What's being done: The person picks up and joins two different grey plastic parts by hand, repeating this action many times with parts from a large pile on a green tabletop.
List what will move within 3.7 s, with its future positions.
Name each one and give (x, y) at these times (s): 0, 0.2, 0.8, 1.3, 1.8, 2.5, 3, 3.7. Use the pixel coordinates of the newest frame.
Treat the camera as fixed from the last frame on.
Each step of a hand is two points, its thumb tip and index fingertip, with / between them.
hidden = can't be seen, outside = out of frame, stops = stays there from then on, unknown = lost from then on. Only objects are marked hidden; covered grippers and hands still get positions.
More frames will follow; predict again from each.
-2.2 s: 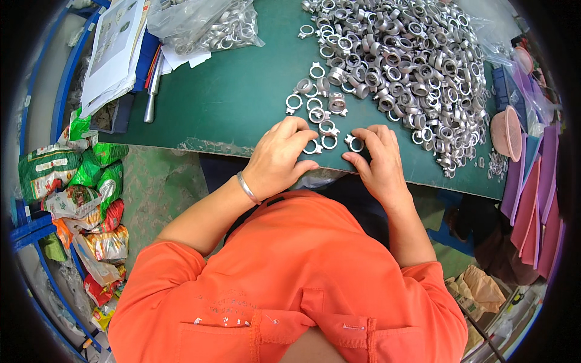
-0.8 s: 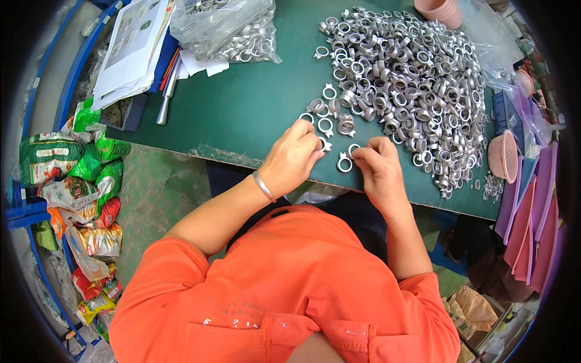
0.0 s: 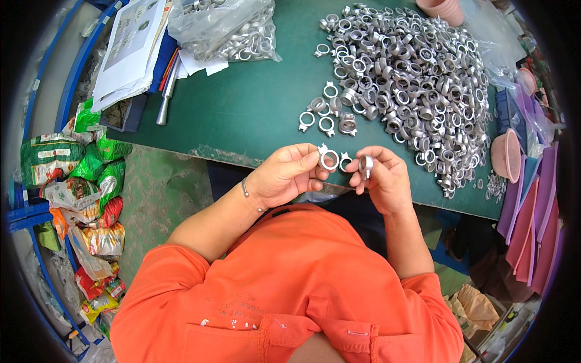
grey ring part: (346, 163) (346, 163) (345, 161) (357, 172) hidden hidden hidden hidden
grey ring part: (329, 160) (322, 191) hidden hidden hidden hidden hidden hidden
grey ring part: (367, 167) (332, 194) hidden hidden hidden hidden hidden hidden
grey ring part: (307, 120) (307, 120) (316, 136) (329, 157) (323, 155) (323, 158) (314, 161) (273, 53)
grey ring part: (348, 124) (348, 124) (348, 124) (348, 124) (348, 124) (356, 155) (357, 163) (362, 169)
left hand: (316, 153)/(324, 161) (316, 192)/(312, 194) (316, 141)/(315, 134) (313, 150)/(324, 151) (305, 146)/(320, 152) (322, 171)/(315, 138) (302, 150)/(305, 139) (273, 63)/(264, 48)
right hand: (362, 162)/(357, 154) (337, 189)/(332, 183) (348, 170)/(353, 164) (353, 172)/(348, 165) (326, 201)/(319, 192) (351, 160)/(363, 149) (353, 167)/(360, 159) (355, 179)/(365, 163)

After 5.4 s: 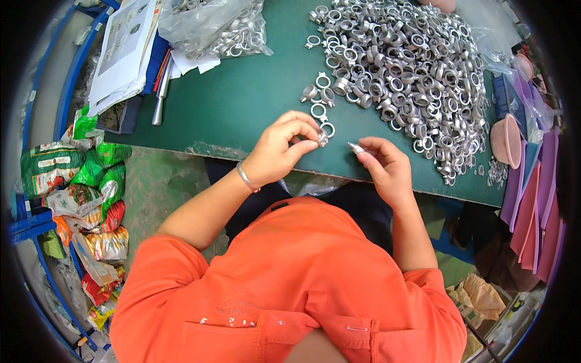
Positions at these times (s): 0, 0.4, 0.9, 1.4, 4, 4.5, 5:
grey ring part: (319, 112) (319, 112) (319, 112) (321, 143) hidden hidden hidden
grey ring part: (356, 148) (336, 172) hidden hidden hidden hidden hidden
grey ring part: (327, 130) (327, 130) (325, 131) (349, 151) hidden hidden hidden
grey ring part: (322, 140) (321, 161) hidden hidden hidden hidden hidden
grey ring part: hidden hidden hidden hidden (382, 147) (355, 134) (373, 146)
left hand: (313, 141)/(317, 138) (314, 168)/(320, 155) (304, 142)/(309, 135) (311, 136)/(316, 140) unknown
right hand: (358, 156)/(361, 143) (338, 170)/(335, 165) (340, 148)/(335, 136) (348, 148)/(344, 140) (394, 141)/(385, 139) (354, 139)/(362, 126) (371, 141)/(367, 136)

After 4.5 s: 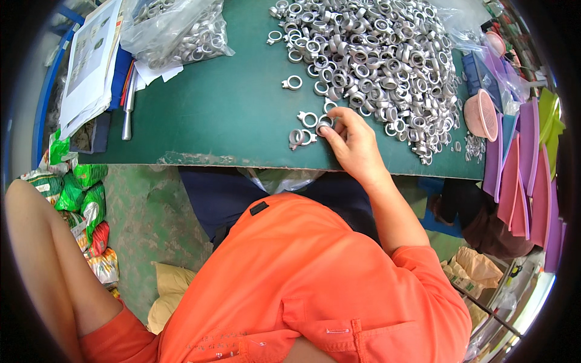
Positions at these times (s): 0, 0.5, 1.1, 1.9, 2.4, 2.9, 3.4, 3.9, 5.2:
grey ring part: (325, 125) (344, 135) hidden hidden hidden hidden hidden hidden hidden
grey ring part: (310, 120) (310, 120) (310, 120) (306, 110) (303, 104) (308, 115) (297, 127) (263, 193) hidden
bunch of grey ring parts: hidden hidden hidden hidden (371, 122) (356, 124) (343, 127) hidden hidden
right hand: (324, 130)/(331, 116) (342, 130)/(337, 126) (334, 122)/(345, 128) (325, 118)/(335, 116) (383, 111)/(377, 110) (330, 103)/(338, 96) (336, 120)/(328, 115) (342, 130)/(333, 121) (324, 107)/(337, 92)

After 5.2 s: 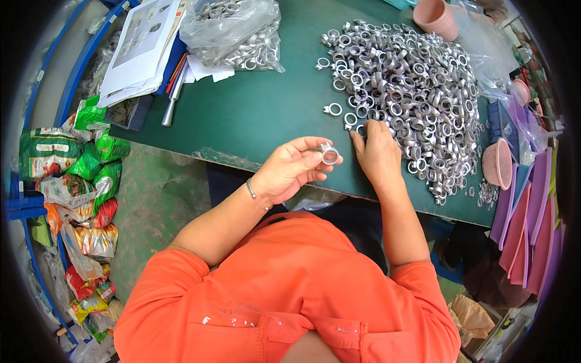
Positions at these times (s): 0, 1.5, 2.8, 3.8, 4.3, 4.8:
bunch of grey ring parts: hidden (325, 155) (293, 201) hidden hidden hidden
grey ring part: hidden hidden hidden (359, 164) (360, 165) (383, 163)
left hand: (318, 153)/(329, 143) (328, 160)/(336, 149) (299, 187)/(306, 192) (330, 167)/(329, 147) (350, 161)/(351, 142) (330, 144)/(338, 138)
right hand: (355, 136)/(369, 124) (419, 166)/(412, 166) (328, 124)/(330, 103) (384, 162)/(389, 150) (355, 172)/(365, 158) (383, 159)/(379, 154)

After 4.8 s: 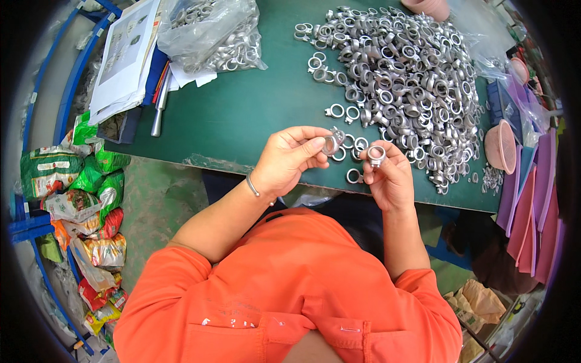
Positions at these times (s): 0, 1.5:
left hand: (318, 139)/(328, 132) (326, 132)/(336, 121)

